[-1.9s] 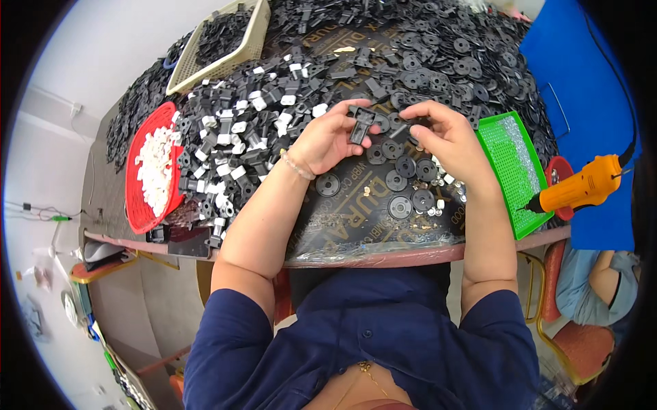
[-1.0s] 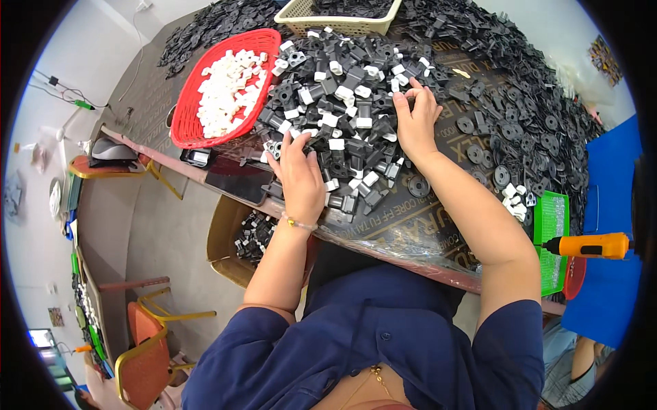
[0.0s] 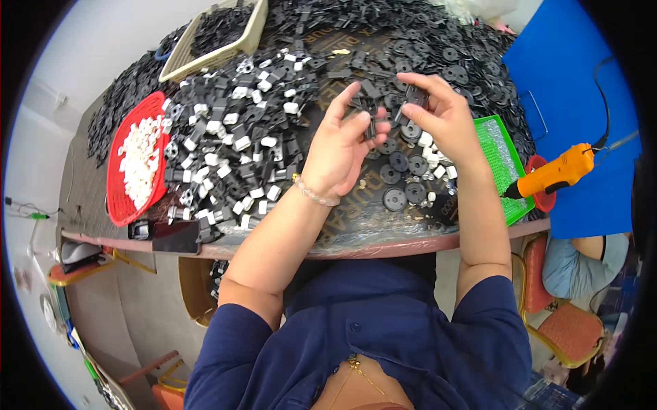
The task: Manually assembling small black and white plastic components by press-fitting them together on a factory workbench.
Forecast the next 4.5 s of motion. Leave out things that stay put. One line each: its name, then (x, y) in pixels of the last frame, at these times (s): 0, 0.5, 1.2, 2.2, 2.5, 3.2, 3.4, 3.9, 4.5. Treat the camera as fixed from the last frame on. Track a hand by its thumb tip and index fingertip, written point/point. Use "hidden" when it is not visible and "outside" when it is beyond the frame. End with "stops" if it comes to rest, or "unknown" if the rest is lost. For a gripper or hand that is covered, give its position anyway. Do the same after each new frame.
black plastic housing with stem: (366, 108) (372, 127) (382, 138) (349, 121) (350, 124) (291, 97) hidden hidden hidden
black plastic cover plate: (413, 99) (391, 126) (389, 138) (343, 119) (345, 122) (292, 94) hidden hidden hidden
small white plastic cap: hidden hidden hidden (385, 132) (375, 136) (288, 120) hidden hidden hidden
left hand: (366, 113)/(359, 89) (366, 127)/(367, 117) (379, 149)/(377, 136) (360, 130)/(341, 112) (366, 132)/(342, 113) (333, 121)/(358, 116) (331, 120)/(353, 118) (338, 122)/(343, 116) (373, 141)/(360, 104)
right hand: (408, 111)/(402, 80) (388, 142)/(388, 110) (394, 133)/(394, 123) (381, 139)/(377, 125) (377, 140)/(376, 130) (284, 134)/(291, 81) (240, 104)/(262, 44) (399, 80)/(393, 71) (386, 138)/(384, 123)

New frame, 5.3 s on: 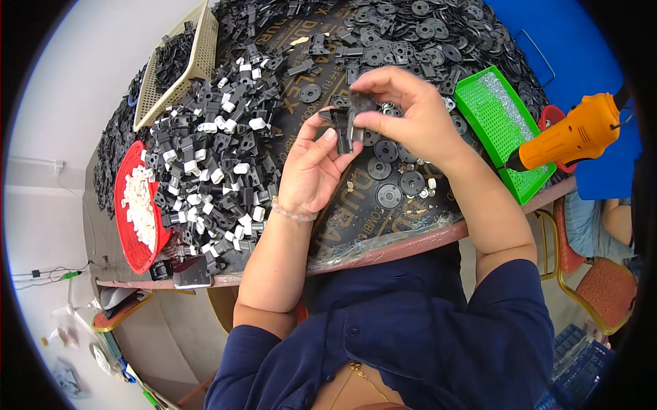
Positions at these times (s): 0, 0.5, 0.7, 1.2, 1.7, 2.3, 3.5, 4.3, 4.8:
black plastic housing with stem: (340, 125) (337, 115) (347, 124) (330, 118) (312, 126) (321, 116) hidden hidden hidden
black plastic cover plate: (360, 109) (351, 116) (354, 121) (330, 114) (304, 125) (319, 113) hidden hidden hidden
small white plastic cap: hidden hidden hidden (421, 135) (349, 125) (339, 135) hidden hidden hidden
black plastic housing with stem: hidden hidden hidden hidden hidden hidden (315, 120) (338, 116) (333, 120)
left hand: (331, 132)/(333, 112) (338, 136)/(344, 110) (352, 146)/(348, 117) (332, 134)/(329, 124) (326, 132)/(305, 113) (320, 131)/(323, 105) (335, 128)/(312, 103) (333, 131)/(319, 100) (327, 129)/(327, 108)
right hand: (362, 120)/(359, 91) (353, 131)/(347, 105) (357, 116)/(351, 91) (425, 138)/(423, 123) (350, 127)/(342, 117) (333, 155)/(313, 92) (382, 70)/(380, 66) (358, 126)/(348, 99) (351, 128)/(343, 101)

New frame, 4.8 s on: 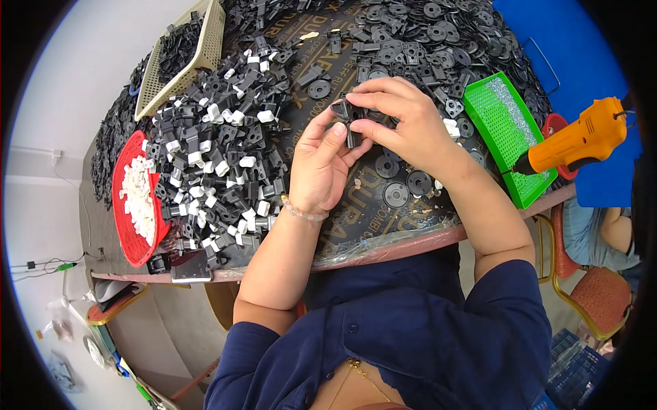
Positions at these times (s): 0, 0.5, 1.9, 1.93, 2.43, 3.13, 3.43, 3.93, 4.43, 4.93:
black plastic housing with stem: (344, 117) (360, 130) (324, 122) (324, 121) (279, 73) hidden hidden hidden hidden hidden
black plastic cover plate: (357, 118) (366, 126) (316, 123) (316, 122) (277, 69) hidden hidden hidden hidden hidden
small white plastic cap: hidden hidden (358, 122) (358, 122) (290, 92) hidden hidden hidden hidden hidden
left hand: (338, 126)/(338, 104) (364, 144)/(357, 129) (340, 131)/(306, 110) (339, 131)/(309, 108) (303, 120)/(324, 97) (304, 120)/(303, 106) (332, 120)/(319, 102) (329, 122)/(307, 97) (352, 130)/(338, 101) (345, 130)/(342, 100)
right hand: (363, 125)/(356, 98) (374, 128)/(375, 121) (353, 131)/(361, 119) (350, 134)/(356, 117) (272, 114)/(269, 54) (360, 108)/(355, 93) (362, 79)/(354, 58) (335, 79)/(331, 75) (391, 111)/(370, 75) (373, 135)/(365, 103)

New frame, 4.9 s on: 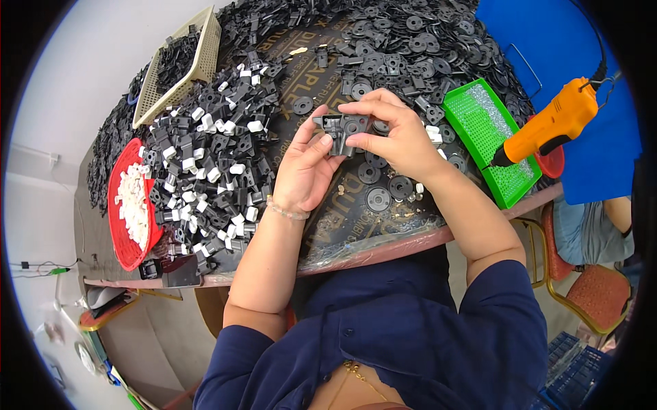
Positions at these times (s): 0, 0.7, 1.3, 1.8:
black plastic housing with stem: (332, 131) (335, 135) (343, 138) (347, 133)
left hand: (329, 138)/(327, 110) (329, 139)/(332, 124) (331, 142)/(337, 127) (350, 151)/(346, 130)

